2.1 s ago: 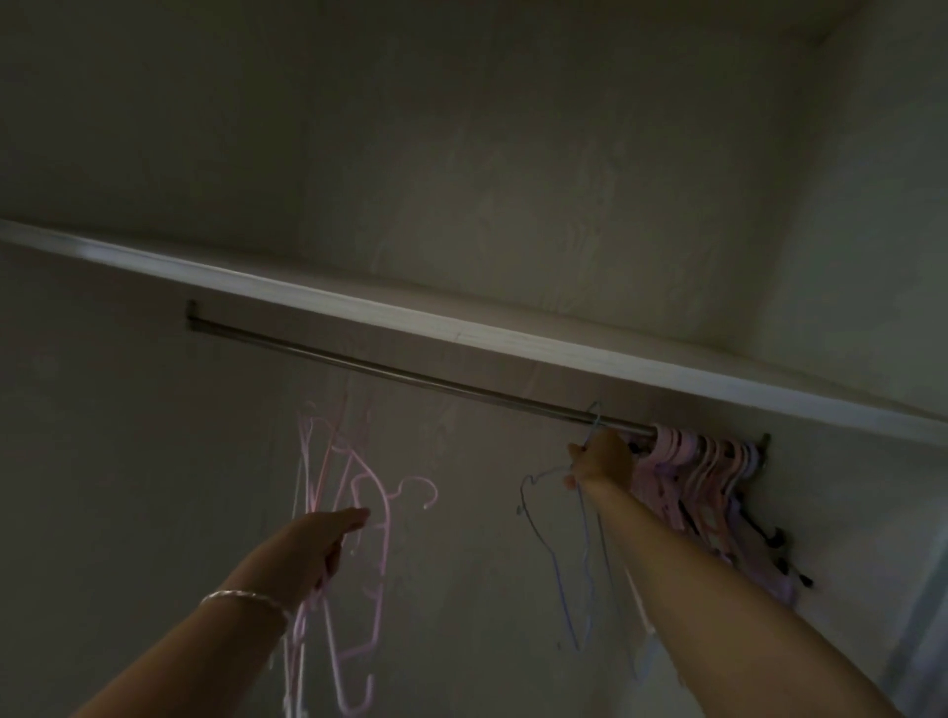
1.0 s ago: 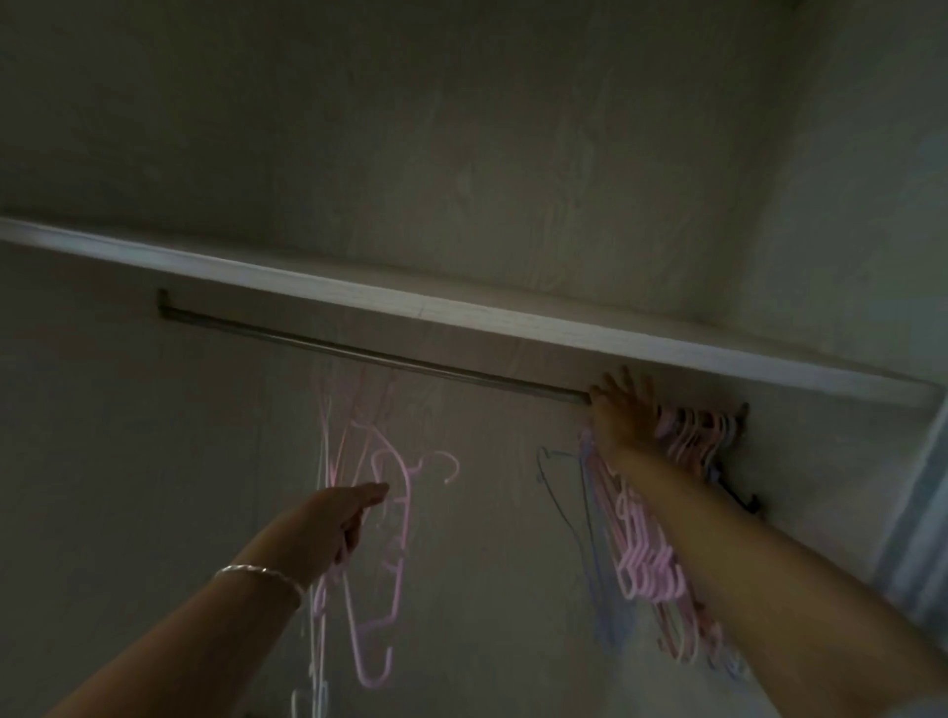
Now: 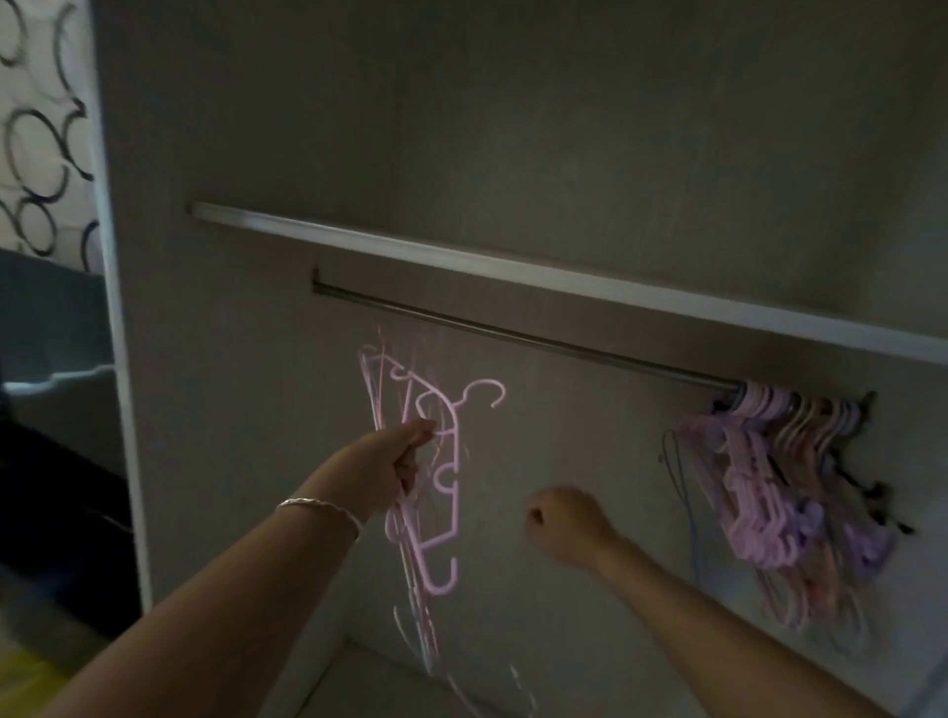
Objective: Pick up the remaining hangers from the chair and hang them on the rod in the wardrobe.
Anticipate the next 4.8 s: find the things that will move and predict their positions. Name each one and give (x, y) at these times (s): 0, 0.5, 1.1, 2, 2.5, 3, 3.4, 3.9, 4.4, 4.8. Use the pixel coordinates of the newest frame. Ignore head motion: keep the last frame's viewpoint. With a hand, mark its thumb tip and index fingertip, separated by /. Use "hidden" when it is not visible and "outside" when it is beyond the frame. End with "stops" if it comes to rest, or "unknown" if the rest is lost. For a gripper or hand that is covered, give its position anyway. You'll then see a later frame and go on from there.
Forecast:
white wire hanger: (415, 592) (444, 596) (513, 602) (537, 583) (505, 536) (496, 525) (539, 535) (557, 486) (458, 497) (444, 507)
pink plastic hanger: (432, 474) (355, 442) (321, 495) (378, 449) (453, 478) (435, 479) (436, 470) (410, 472) (416, 479) (399, 473)
pink wire hanger: (403, 503) (346, 508) (410, 532) (424, 512) (442, 565) (434, 575) (419, 543) (435, 563) (409, 560) (380, 536)
white wire hanger: (397, 503) (334, 517) (378, 565) (386, 521) (417, 566) (413, 561) (400, 528) (407, 548) (387, 545) (343, 529)
left hand: (434, 431)/(427, 447) (353, 425)/(344, 442) (376, 465)/(387, 444) (376, 454)/(391, 440) (475, 454)/(474, 464) (436, 470)/(445, 470) (411, 464)/(405, 460) (404, 473)/(402, 467) (432, 421)/(433, 443) (432, 500)/(401, 483)
right hand: (535, 520)/(542, 533) (424, 602)/(443, 614) (506, 477)/(456, 566) (496, 526)/(478, 557) (478, 413)/(470, 449) (447, 445)/(462, 461) (507, 455)/(534, 463) (543, 419)/(540, 462) (454, 505)/(466, 527) (450, 525)/(451, 529)

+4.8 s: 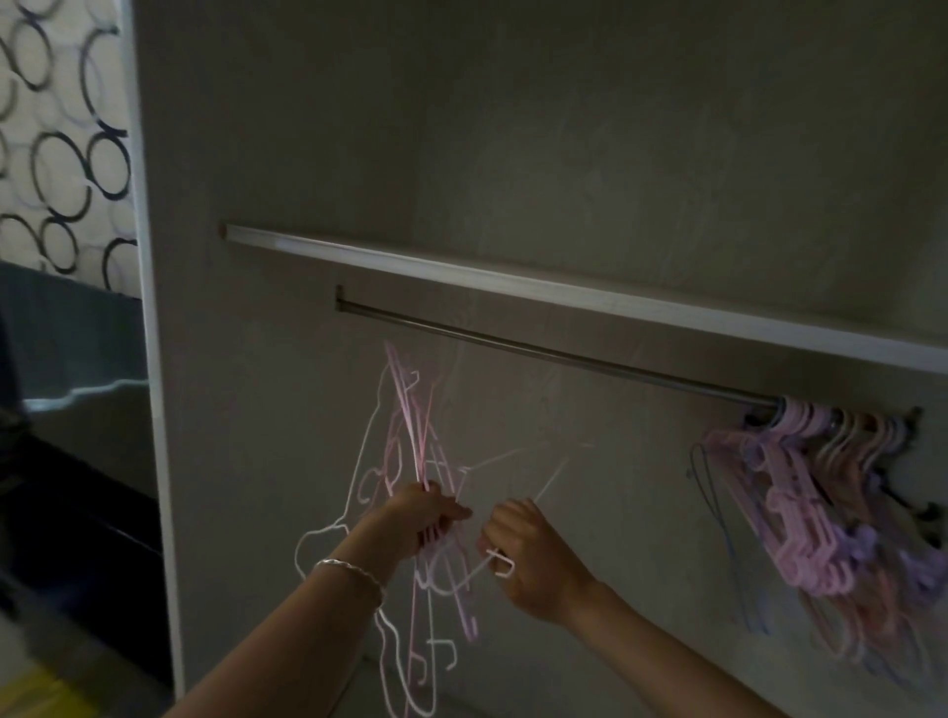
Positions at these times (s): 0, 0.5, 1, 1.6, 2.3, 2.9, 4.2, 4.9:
white wire hanger: (481, 533) (490, 507) (582, 522) (714, 486) (692, 489) (715, 518) (754, 503) (754, 503)
pink plastic hanger: (432, 496) (458, 505) (494, 521) (560, 477) (580, 469) (576, 461) (518, 511) (550, 510)
pink plastic hanger: hidden hidden hidden hidden hidden hidden (449, 565) (404, 557)
pink wire hanger: (415, 563) (448, 587) (475, 586) (555, 552) (570, 543) (574, 534) (448, 589) (394, 589)
white wire hanger: (378, 555) (423, 579) (453, 575) (535, 549) (551, 539) (560, 535) (434, 572) (399, 565)
left hand: (465, 524)/(436, 507) (485, 502)/(459, 506) (468, 479)/(471, 504) (534, 450)/(541, 461) (551, 448)/(558, 455) (551, 438)/(557, 447) (457, 458)/(473, 503) (443, 464)/(453, 465)
right hand: (488, 552)/(490, 556) (492, 460)/(498, 479) (564, 469)/(567, 484) (696, 421)/(690, 429) (692, 404)/(708, 360) (690, 414)/(697, 384) (531, 433)/(521, 453) (557, 443)/(562, 464)

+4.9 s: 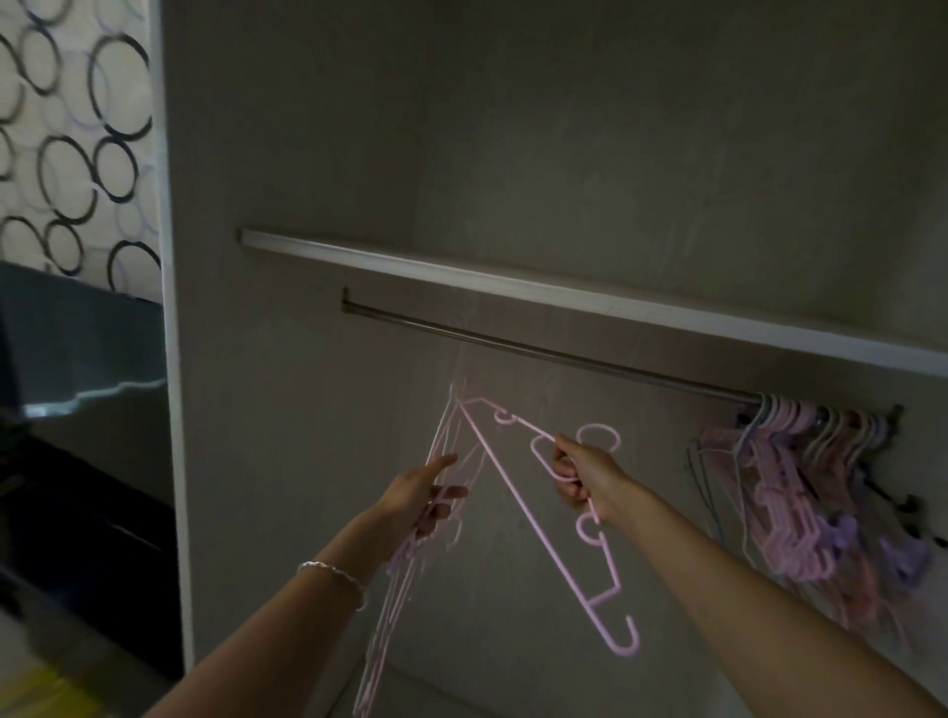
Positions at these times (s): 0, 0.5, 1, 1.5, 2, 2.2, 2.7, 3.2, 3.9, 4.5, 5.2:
pink plastic hanger: (551, 503) (561, 507) (578, 516) (591, 534) (564, 508) (575, 516) (576, 516) (544, 555) (457, 542) (578, 536) (705, 476)
pink plastic hanger: (412, 548) (400, 539) (397, 529) (400, 520) (383, 524) (385, 533) (471, 521) (493, 517) (429, 513) (447, 514) (542, 496)
pink wire hanger: (403, 577) (408, 582) (391, 566) (387, 564) (375, 575) (372, 568) (467, 546) (487, 552) (418, 537) (447, 546) (545, 525)
white wire hanger: (407, 555) (389, 553) (375, 537) (379, 536) (364, 546) (372, 547) (462, 526) (481, 533) (420, 512) (443, 520) (542, 513)
left hand: (449, 459)/(458, 460) (419, 461)/(427, 466) (425, 475)/(444, 491) (413, 467)/(426, 478) (398, 462)/(411, 486) (389, 462)/(405, 478) (460, 445)/(475, 463) (530, 452)/(506, 461) (475, 459)/(470, 462) (467, 443)/(468, 454) (552, 445)/(558, 455)
right hand: (557, 440)/(562, 460) (542, 464)/(559, 475) (551, 468)/(567, 483) (574, 482)/(584, 498) (571, 470)/(581, 497) (577, 469)/(585, 489) (583, 481)/(580, 481) (524, 499)/(529, 523) (476, 472)/(475, 477) (559, 461)/(562, 469) (706, 391)/(714, 360)

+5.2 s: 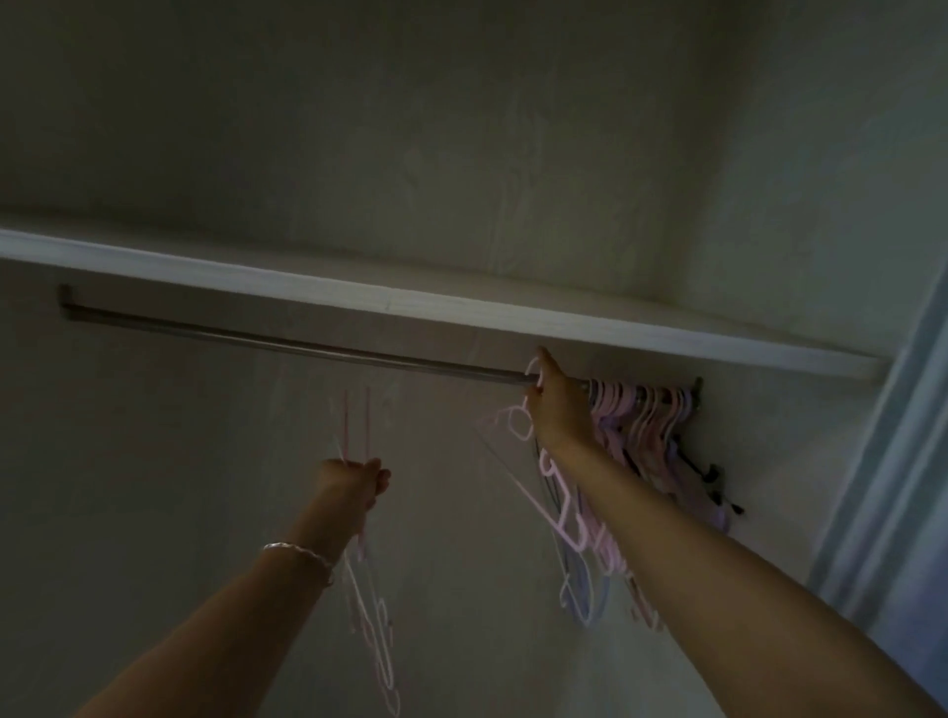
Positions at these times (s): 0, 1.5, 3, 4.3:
pink plastic hanger: (541, 474) (591, 488) stops
pink plastic hanger: (363, 533) (248, 615) (356, 581) (334, 567)
pink wire hanger: (367, 570) (261, 629) (163, 701) (172, 677)
white wire hanger: (363, 555) (252, 602) (150, 693) (162, 670)
left hand: (376, 467)/(380, 479) (280, 491)/(289, 502) (131, 574)/(145, 578) (167, 573)/(181, 566)
right hand: (535, 384)/(542, 349) (377, 506)/(391, 528) (333, 613)/(350, 598) (278, 528)/(260, 548)

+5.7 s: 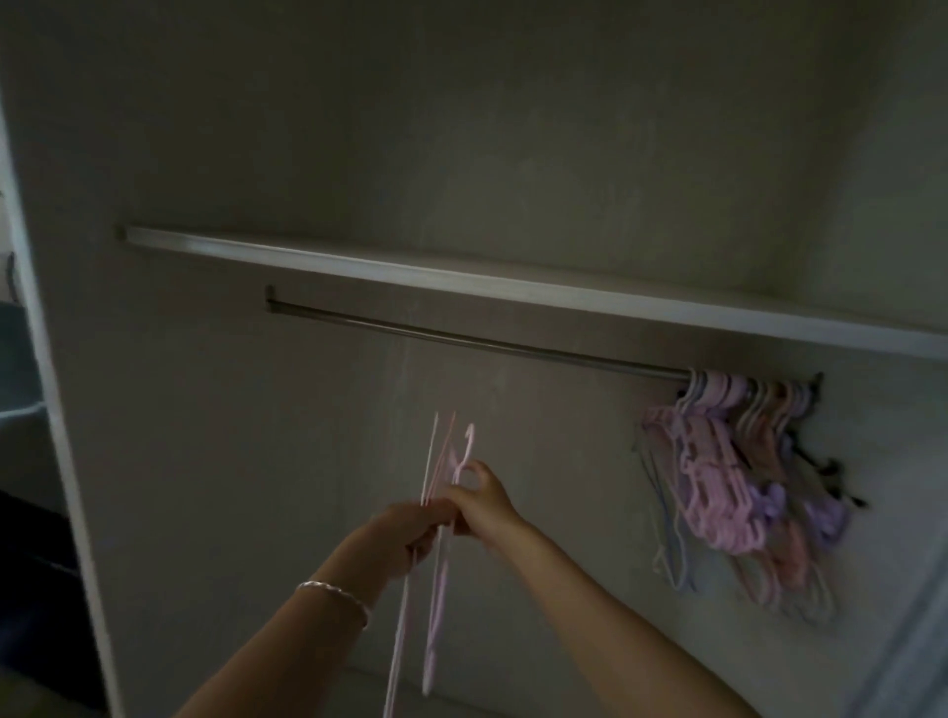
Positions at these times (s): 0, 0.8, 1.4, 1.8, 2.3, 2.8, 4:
pink plastic hanger: (444, 555) (637, 442) (609, 457) (672, 467) (681, 458) stops
pink wire hanger: (418, 555) (514, 511) (533, 494) (538, 491) (477, 521) (305, 551) (446, 528)
white wire hanger: (412, 555) (512, 518) (530, 504) (534, 506) (467, 527) (305, 551) (319, 557)
left hand: (452, 518)/(443, 522) (498, 438)/(515, 442) (525, 426)/(540, 430) (529, 429)/(546, 435) (467, 445)/(480, 442) (326, 435)/(353, 431) (331, 445)/(346, 469)
right hand: (442, 492)/(449, 470) (634, 393)/(642, 391) (607, 388)/(634, 335) (663, 388)/(680, 349) (547, 407)/(551, 420) (323, 523)/(330, 528) (385, 492)/(366, 471)

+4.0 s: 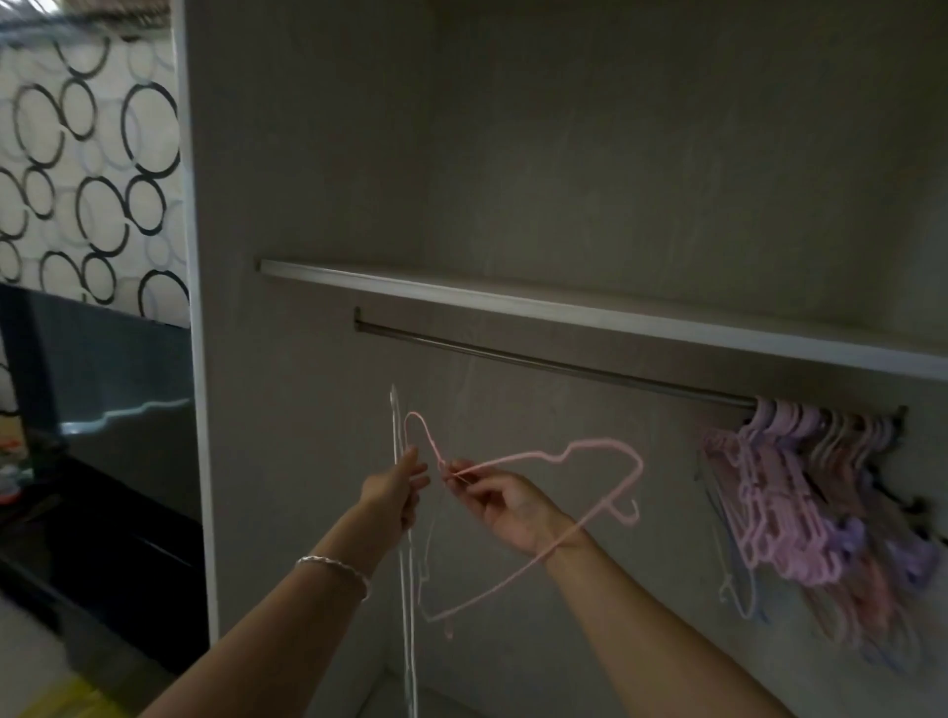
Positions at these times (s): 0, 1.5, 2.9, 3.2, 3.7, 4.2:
pink wire hanger: (526, 526) (680, 497) (716, 491) (726, 507) stops
white wire hanger: (404, 548) (559, 532) (538, 526) (497, 539) (421, 497) (516, 533)
left hand: (417, 450)/(429, 472) (551, 454)/(575, 464) (537, 439)/(564, 455) (489, 438)/(513, 445) (403, 456)/(441, 499) (457, 480)/(450, 465)
right hand: (464, 495)/(450, 473) (680, 419)/(672, 424) (705, 420)/(719, 366) (578, 483)/(580, 496) (493, 473)/(437, 503) (531, 463)/(515, 469)

